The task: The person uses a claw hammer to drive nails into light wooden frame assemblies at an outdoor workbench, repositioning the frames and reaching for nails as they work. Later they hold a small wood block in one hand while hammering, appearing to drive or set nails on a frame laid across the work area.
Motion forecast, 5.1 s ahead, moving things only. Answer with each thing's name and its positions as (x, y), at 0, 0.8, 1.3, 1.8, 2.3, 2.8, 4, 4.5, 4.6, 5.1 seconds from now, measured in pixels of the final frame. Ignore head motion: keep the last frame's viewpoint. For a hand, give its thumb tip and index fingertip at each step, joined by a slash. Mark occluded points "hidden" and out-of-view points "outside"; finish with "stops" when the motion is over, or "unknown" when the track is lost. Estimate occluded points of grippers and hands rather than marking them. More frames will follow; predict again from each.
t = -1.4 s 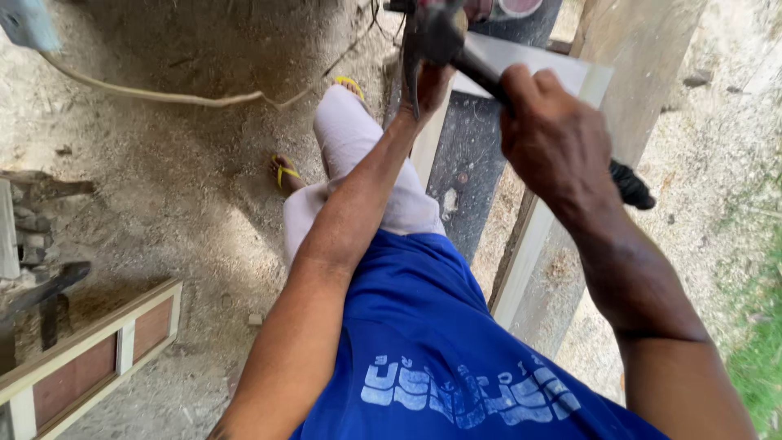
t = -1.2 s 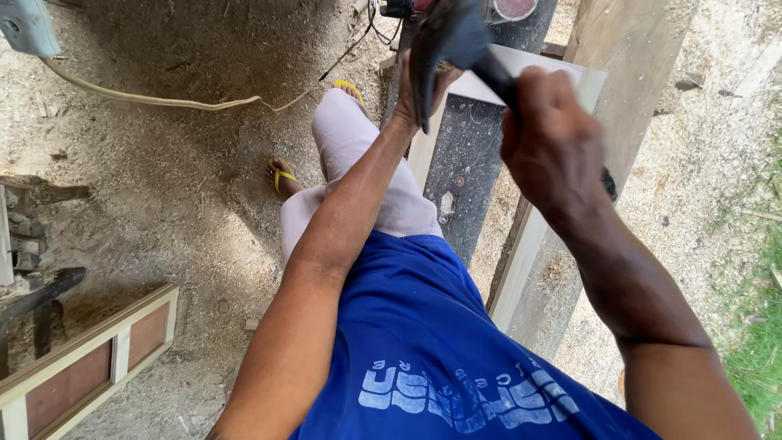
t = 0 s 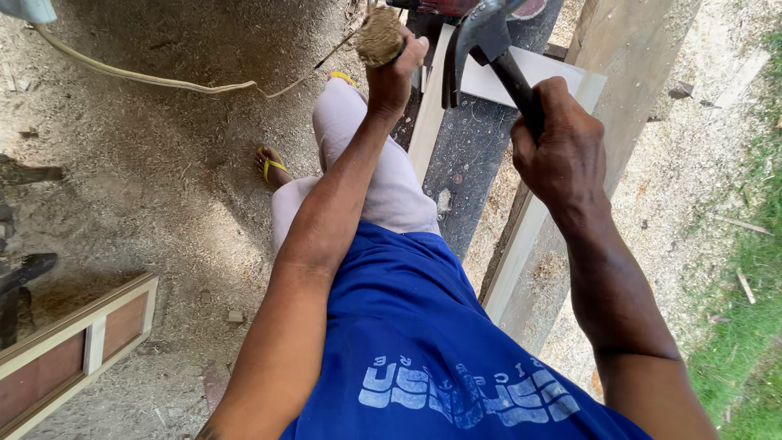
claw hammer with black handle: (513, 81) (508, 77) (503, 79) (498, 78) (495, 92) (494, 88) (403, 140) (301, 179) (274, 180) (95, 271)
large chisel with black-wrapped wooden handle: (389, 51) (414, 59) (413, 52) (415, 59) (427, 67) (380, 58) (302, 100) (200, 174) (176, 176) (85, 274)
left hand: (423, 40)/(415, 55) (450, 58)/(453, 43) (457, 53)/(450, 35) (471, 66)/(457, 37) (472, 60)/(472, 45) (402, 33)/(402, 45) (324, 71)/(326, 87) (208, 148)/(206, 154) (189, 158)/(175, 159) (48, 268)/(62, 265)
right hand: (521, 116)/(535, 105) (514, 110)/(528, 102) (511, 116)/(526, 104) (507, 113)/(519, 104) (506, 115)/(516, 106) (501, 120)/(513, 115) (392, 157)/(402, 138) (306, 195)/(310, 179) (279, 195)/(284, 179) (93, 293)/(94, 266)

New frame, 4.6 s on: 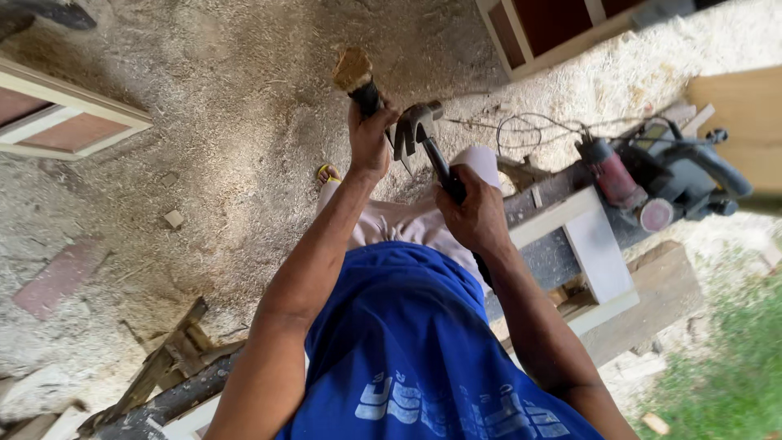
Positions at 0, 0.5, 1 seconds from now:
claw hammer with black handle: (446, 177) (281, 108) (128, 24)
large chisel with black-wrapped wooden handle: (370, 105) (222, 91) (146, 64)
left hand: (394, 105)/(384, 96) (209, 60)/(213, 67) (120, 38)/(113, 41)
right hand: (440, 189)/(450, 182) (259, 120)/(274, 103) (105, 38)/(121, 27)

